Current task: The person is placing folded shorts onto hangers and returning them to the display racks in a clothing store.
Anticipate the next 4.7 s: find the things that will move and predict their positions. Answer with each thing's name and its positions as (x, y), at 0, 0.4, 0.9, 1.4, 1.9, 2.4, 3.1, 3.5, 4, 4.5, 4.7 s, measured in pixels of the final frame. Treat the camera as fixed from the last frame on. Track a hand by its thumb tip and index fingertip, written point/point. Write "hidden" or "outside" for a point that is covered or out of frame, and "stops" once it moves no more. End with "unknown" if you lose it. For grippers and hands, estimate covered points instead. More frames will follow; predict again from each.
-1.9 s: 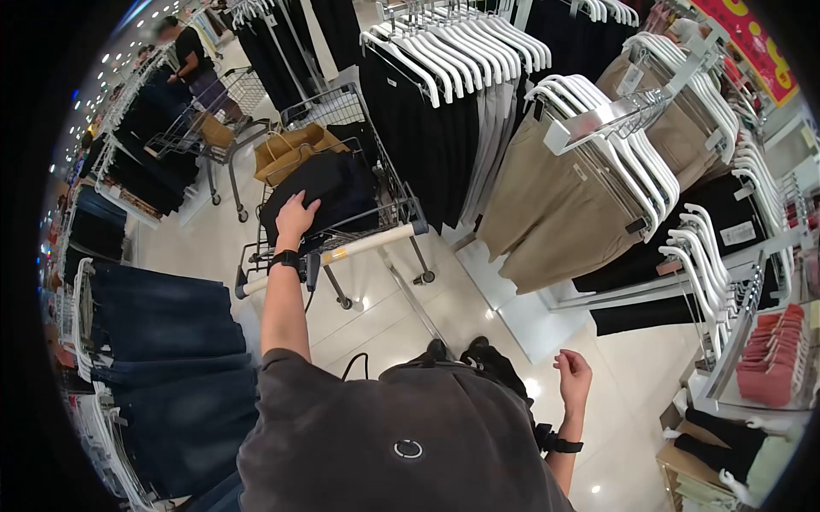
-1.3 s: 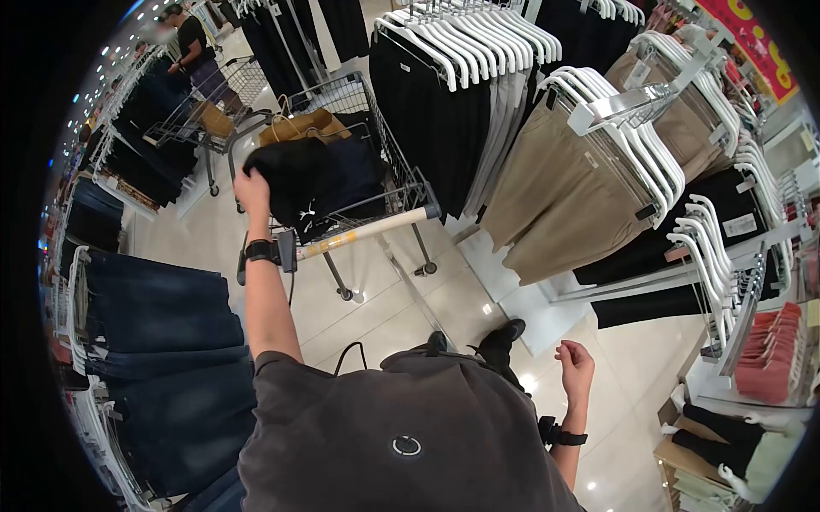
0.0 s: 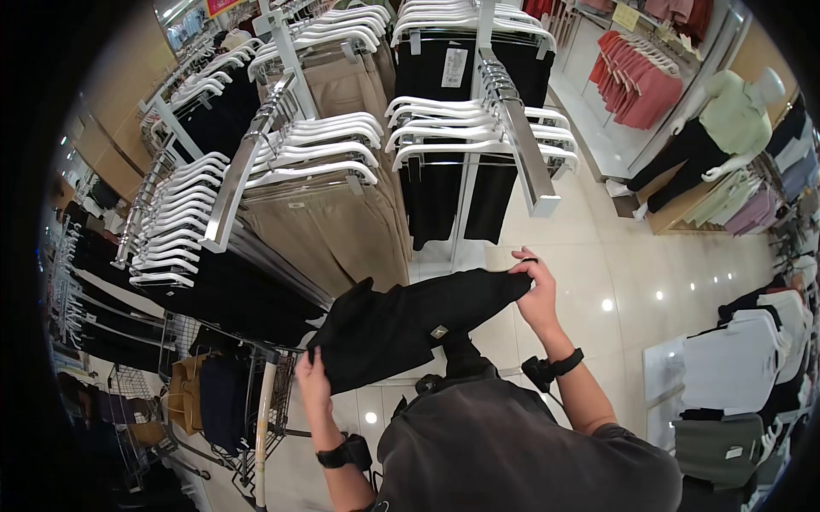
black shorts: (410, 320) (412, 347) (379, 343) (386, 344) (400, 322) (385, 334) (392, 374) (412, 336) (460, 317) (459, 319) (444, 320)
left hand: (316, 347)/(326, 346) (422, 374)/(390, 322) (357, 339)/(363, 327) (313, 337)/(319, 320) (339, 335)/(332, 326) (362, 348)/(378, 329) (346, 373)/(368, 347) (320, 354)/(354, 332) (438, 389)/(420, 332) (407, 345)/(398, 330) (361, 334)/(354, 328)
right hand: (510, 280)/(514, 272) (426, 327)/(412, 312) (430, 352)/(405, 293) (435, 311)/(426, 307) (418, 297)/(419, 294) (404, 378)/(384, 361) (415, 326)/(400, 321) (458, 265)/(457, 272) (477, 287)/(475, 294) (491, 281)/(490, 284) (502, 264)/(514, 275)

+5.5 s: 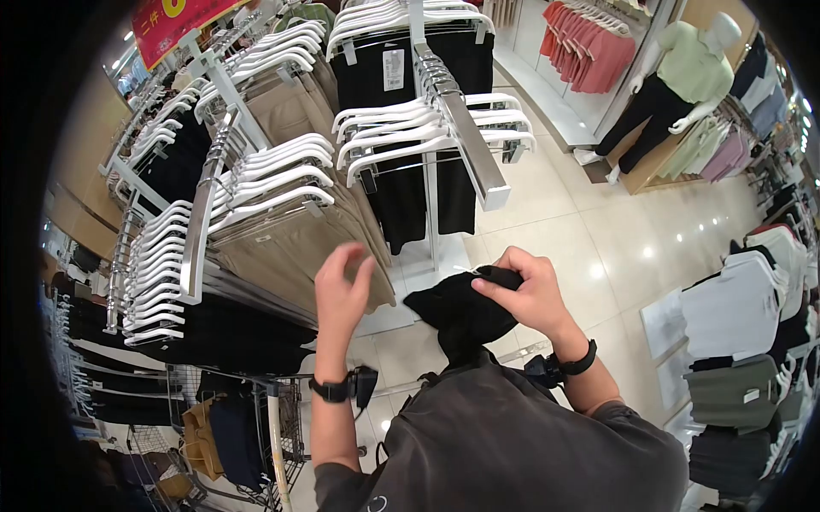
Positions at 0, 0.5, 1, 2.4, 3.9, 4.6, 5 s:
black shorts: (461, 307) (489, 277) (468, 266) (401, 385) (377, 390) (382, 391) (383, 396)
white clip hanger: (433, 146) (439, 145) (516, 174) (369, 335) (355, 356) (351, 391) (368, 391)
left hand: (370, 260)/(361, 251) (428, 156)/(421, 145) (480, 185)/(472, 175) (359, 409)/(357, 401) (378, 399)/(322, 367) (352, 404)/(329, 387) (363, 402)/(343, 393)
right hand: (476, 284)/(503, 282) (517, 261)/(536, 263) (497, 251)/(519, 250) (397, 329)/(400, 325) (378, 381)/(377, 368) (406, 393)/(395, 375) (390, 380)/(387, 370)

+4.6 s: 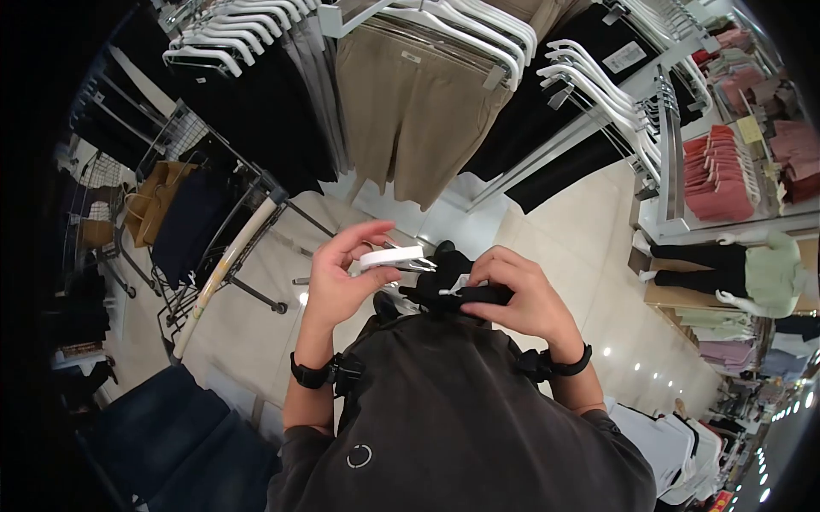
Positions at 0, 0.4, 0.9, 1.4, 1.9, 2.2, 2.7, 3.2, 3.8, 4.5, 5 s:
black shorts: (446, 287) (445, 293) (451, 298) (451, 291) (457, 286) (459, 276) (501, 268) (513, 273) (479, 269) (441, 296) (429, 282)
white clip hanger: (391, 260) (408, 274) (431, 275) (437, 263) (446, 255) (457, 232) (488, 216) (519, 217) (500, 219) (443, 258) (461, 237)
left hand: (395, 275)/(387, 240) (411, 282)/(402, 258) (442, 282)/(428, 264) (447, 277)/(438, 247) (453, 268)/(446, 241) (380, 250)/(373, 235) (407, 266)/(398, 235) (412, 245)/(418, 236) (403, 250)/(403, 235) (424, 287)/(423, 280) (405, 275)/(400, 264)
right hand: (469, 307)/(474, 281) (469, 283)/(477, 271) (471, 280)/(482, 273) (467, 275)/(480, 257) (471, 277)/(477, 259) (499, 258)/(507, 243) (577, 250)/(587, 236) (616, 257)/(614, 249) (579, 262)/(571, 266) (447, 279)/(439, 248) (461, 249)/(459, 236)

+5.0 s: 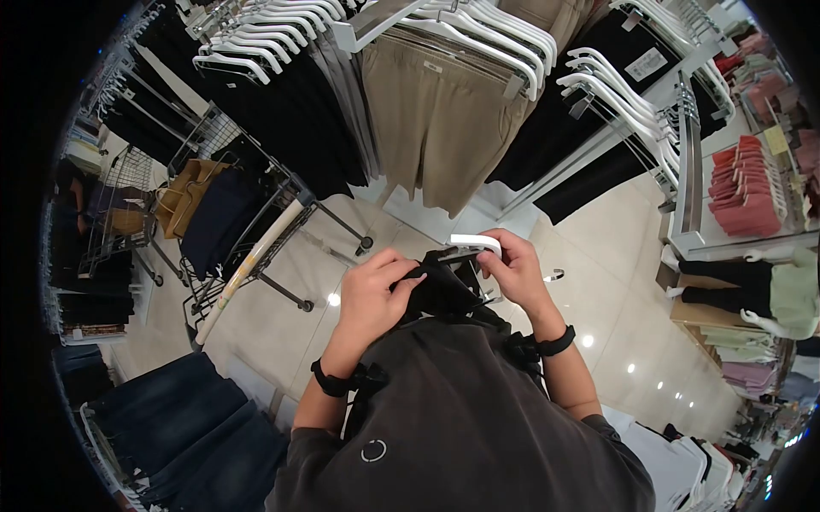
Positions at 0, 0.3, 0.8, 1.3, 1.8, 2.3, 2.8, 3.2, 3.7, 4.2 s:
black shorts: (442, 287) (442, 287) (445, 291) (412, 291) (434, 268) (423, 214) (428, 130) (429, 127) (436, 130) (428, 123)
white clip hanger: (477, 244) (467, 257) (442, 265) (425, 271) (459, 227) (481, 139) (467, 30) (451, 41) stops
left hand: (419, 279)/(415, 268) (417, 274)/(412, 265) (418, 274)/(410, 266) (430, 287)/(421, 240) (432, 229)/(429, 215) (348, 129)/(356, 128) (293, 49)/(311, 45) (317, 49)/(332, 47) (352, 44)/(357, 43) (328, 43)/(342, 40)
right hand: (475, 257)/(475, 243) (472, 266)/(471, 261) (447, 275)/(447, 260) (436, 282)/(429, 254) (456, 254)/(462, 211) (599, 241)/(595, 236) (615, 235)/(608, 230) (601, 225)/(595, 220) (592, 219)/(588, 215) (614, 230)/(612, 224)

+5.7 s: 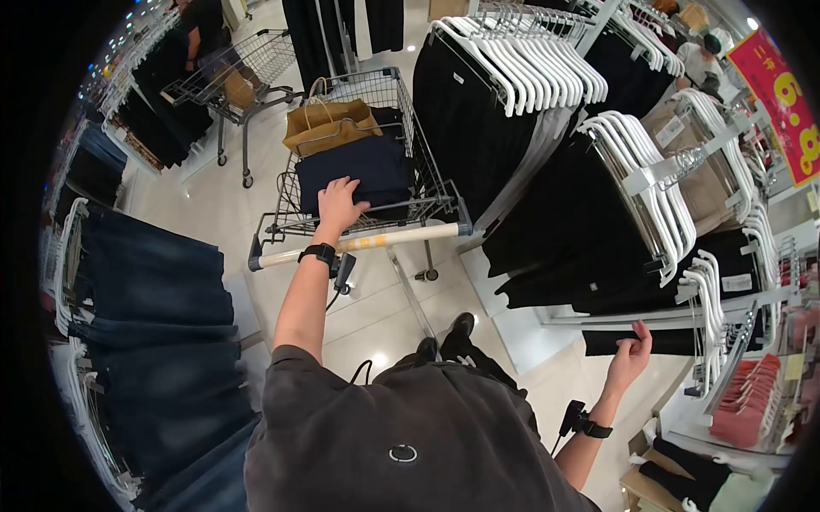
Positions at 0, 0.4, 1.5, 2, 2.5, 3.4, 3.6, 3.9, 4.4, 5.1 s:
navy shorts: (359, 173) (356, 168) (518, 340) (571, 387) (536, 368) (547, 369) (539, 365) (524, 374) (510, 381) (567, 387)
left hand: (364, 204)/(356, 182) (314, 137)/(315, 137) (432, 278)/(446, 266) (532, 422)/(555, 348) (525, 380)/(513, 374) (500, 324)/(488, 301) (515, 346)/(527, 372) (521, 376)/(536, 369) (507, 383)/(525, 362) (501, 350)/(507, 339)
right hand: (626, 339)/(640, 320) (607, 367)/(617, 348) (607, 374)/(593, 359) (615, 384)/(599, 368) (537, 403)/(559, 360) (583, 389)/(583, 387) (505, 393)/(515, 385) (537, 422)/(538, 395) (551, 368)/(548, 355) (625, 404)/(624, 405)

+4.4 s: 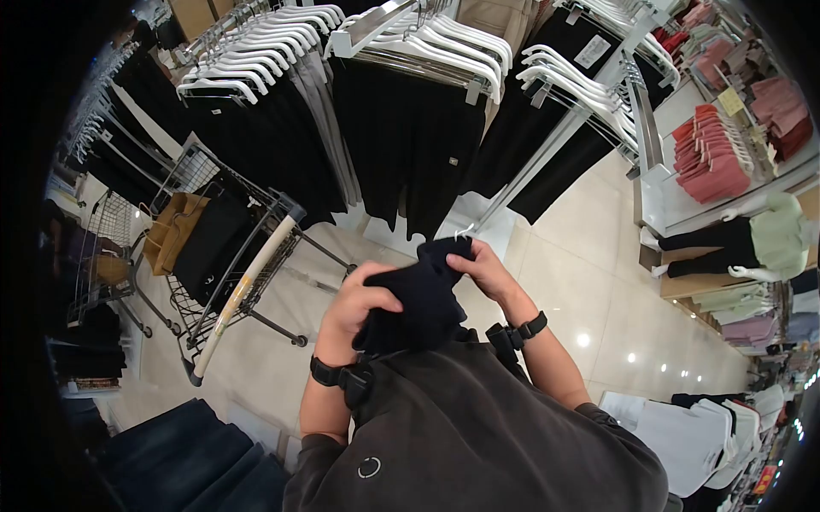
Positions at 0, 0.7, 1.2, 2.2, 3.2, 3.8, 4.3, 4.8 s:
navy shorts: (416, 301) (470, 262) (474, 260) (485, 266) (491, 260) (468, 305) (495, 285) (505, 273)
left hand: (395, 306)/(400, 273) (385, 281)/(384, 268) (369, 256)/(363, 243) (367, 229)/(365, 215) (400, 228)/(405, 223) (470, 288)/(468, 276) (438, 308)/(439, 293) (378, 274)/(371, 277)
right hand: (446, 258)/(439, 250) (533, 229)/(536, 231) (570, 221)/(569, 225) (596, 231)/(589, 242) (616, 235)/(604, 236) (479, 289)/(490, 238) (535, 267)/(546, 255) (622, 236)/(630, 234)

